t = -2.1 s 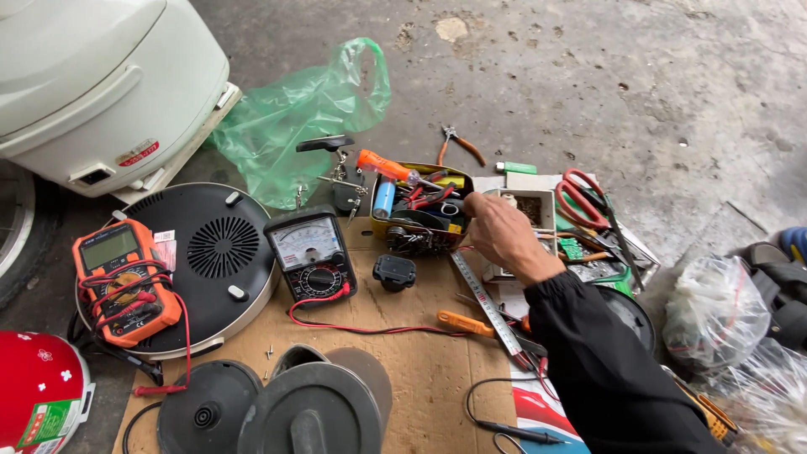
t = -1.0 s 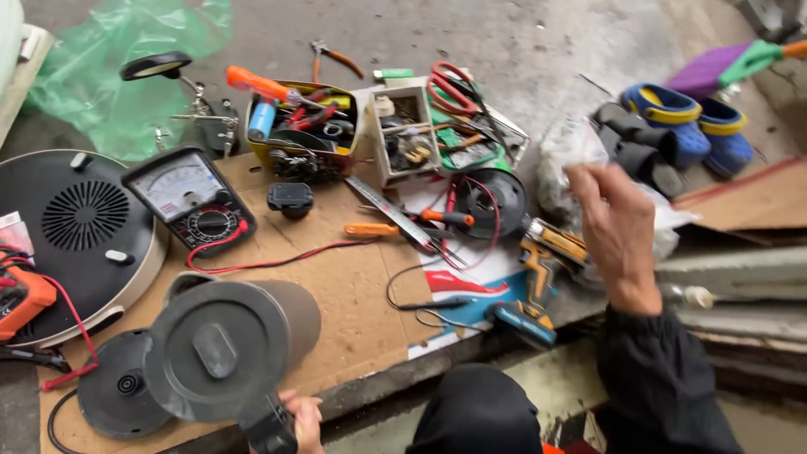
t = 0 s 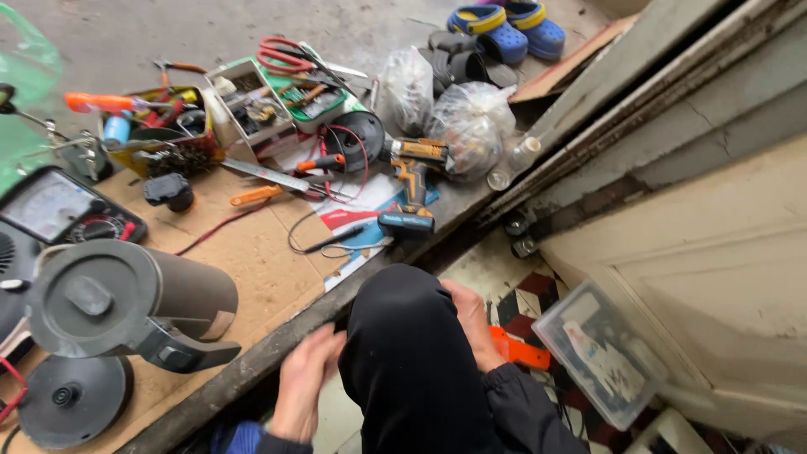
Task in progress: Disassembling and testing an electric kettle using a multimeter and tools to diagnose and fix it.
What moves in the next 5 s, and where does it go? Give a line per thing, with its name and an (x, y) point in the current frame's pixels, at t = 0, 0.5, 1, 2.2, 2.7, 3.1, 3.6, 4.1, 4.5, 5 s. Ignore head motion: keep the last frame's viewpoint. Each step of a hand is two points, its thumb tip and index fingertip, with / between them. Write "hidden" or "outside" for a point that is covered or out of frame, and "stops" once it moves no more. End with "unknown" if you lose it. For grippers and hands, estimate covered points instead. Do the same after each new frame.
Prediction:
left hand: (334, 341)/(335, 331) (480, 257)/(466, 269) (587, 327)/(591, 319) outside outside outside outside outside outside outside
right hand: (436, 299)/(439, 301) (503, 285)/(510, 269) (601, 354)/(621, 335) outside outside outside outside outside outside outside

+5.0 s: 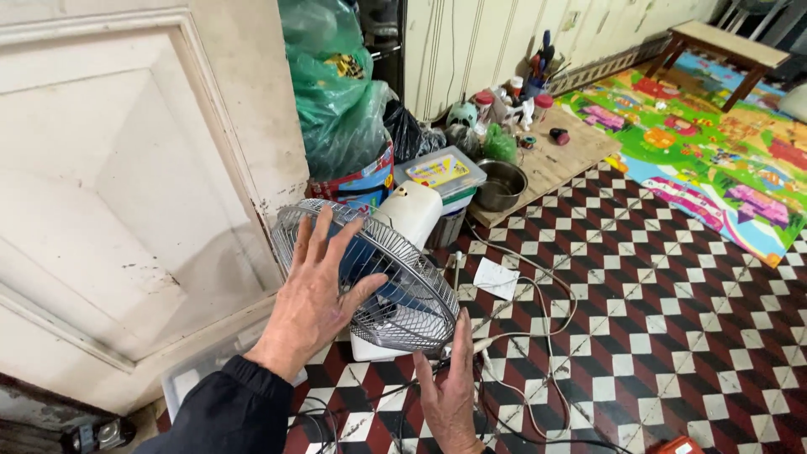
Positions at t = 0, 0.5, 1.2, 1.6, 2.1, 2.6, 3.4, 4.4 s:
left hand: (383, 282)/(359, 221) (370, 341)/(353, 268) outside outside outside unknown
right hand: (416, 356)/(460, 318) (413, 401)/(462, 364) outside/(156, 416) outside outside unknown

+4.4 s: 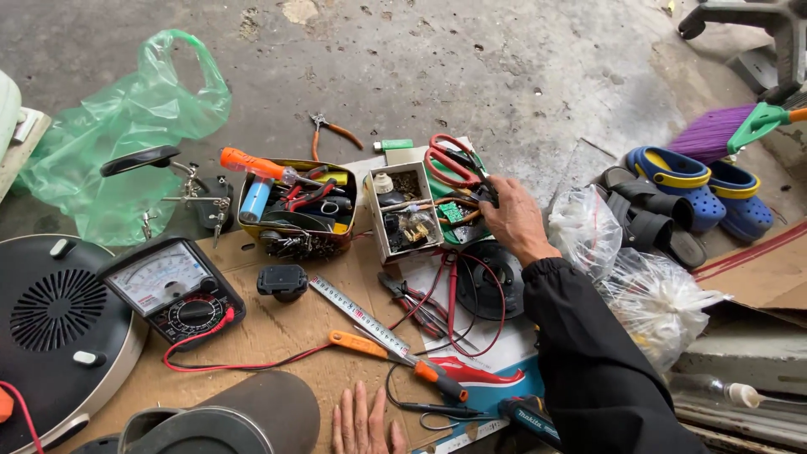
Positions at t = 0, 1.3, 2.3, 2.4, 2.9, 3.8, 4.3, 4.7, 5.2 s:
red-handled scissors: (462, 170) (511, 217) stops
yellow-handled pliers: (464, 208) (447, 320) (427, 313) stops
flat metal blade: hidden hidden hidden hidden hidden hidden (563, 168) (490, 236) (396, 324)
left hand: (397, 424)/(380, 390) (397, 419)/(381, 383) (399, 421)/(383, 387) (400, 421)/(383, 388) (404, 420)/(385, 392) (412, 418)/(393, 390) (413, 416)/(396, 385) (408, 417)/(388, 384) (411, 416)/(390, 384)
right hand: (486, 205)/(489, 179) (464, 336)/(460, 311) (553, 192)/(546, 190) (539, 195)/(539, 195) (526, 217)/(528, 200) (546, 220)/(549, 217) (561, 183)/(562, 156) (387, 298)/(382, 280) (346, 241)/(351, 233)

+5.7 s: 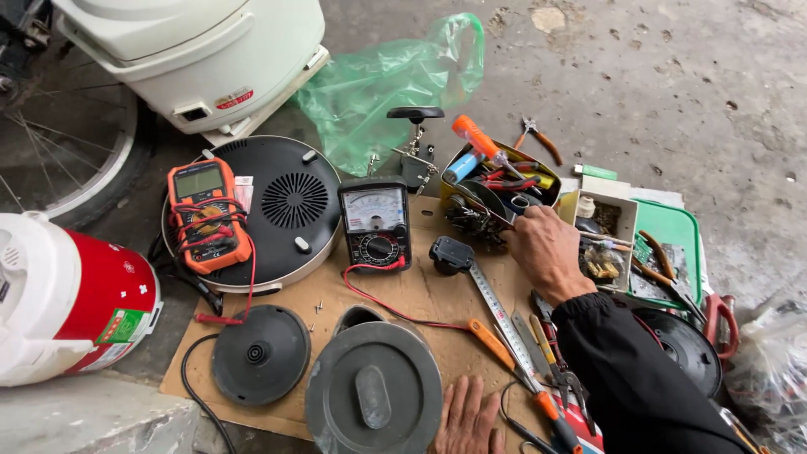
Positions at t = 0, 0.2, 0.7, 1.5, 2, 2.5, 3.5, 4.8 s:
yellow tool tin: (501, 192) (475, 192) (475, 194) (492, 202) (521, 214) (529, 216) (523, 213) (531, 217)
left hand: (501, 427)/(496, 393) (499, 427)/(494, 393) (498, 431)/(493, 395) (494, 435)/(490, 396) (498, 433)/(492, 388) (498, 397)/(487, 348) (499, 395)/(489, 348) (503, 392)/(493, 346)
right hand: (503, 233)/(517, 235) (467, 231)/(482, 241) (477, 223)/(488, 249) (499, 251)/(490, 252) (539, 267)/(527, 260) (511, 259)/(531, 220) (526, 264)/(539, 249) (573, 343)/(566, 333)

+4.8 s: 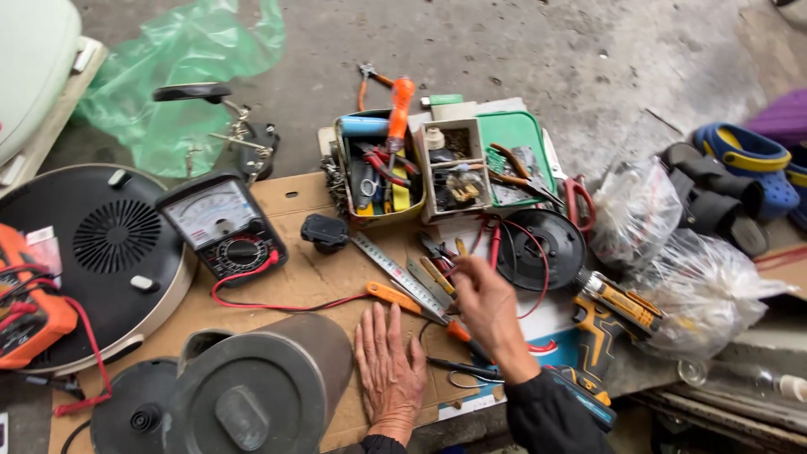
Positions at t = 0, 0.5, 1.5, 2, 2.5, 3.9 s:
flat metal blade: (427, 282) (425, 284) (410, 282) (465, 281) hidden hidden
left hand: (415, 343)/(392, 306) (416, 342)/(395, 306) (415, 344)/(394, 305) (429, 350)/(404, 308) (477, 403)/(437, 336) outside
right hand: (456, 278)/(450, 270) (446, 304)/(443, 290) (423, 281)/(425, 277) (473, 273)/(474, 248) (535, 356)/(518, 333) (500, 306)/(502, 300)

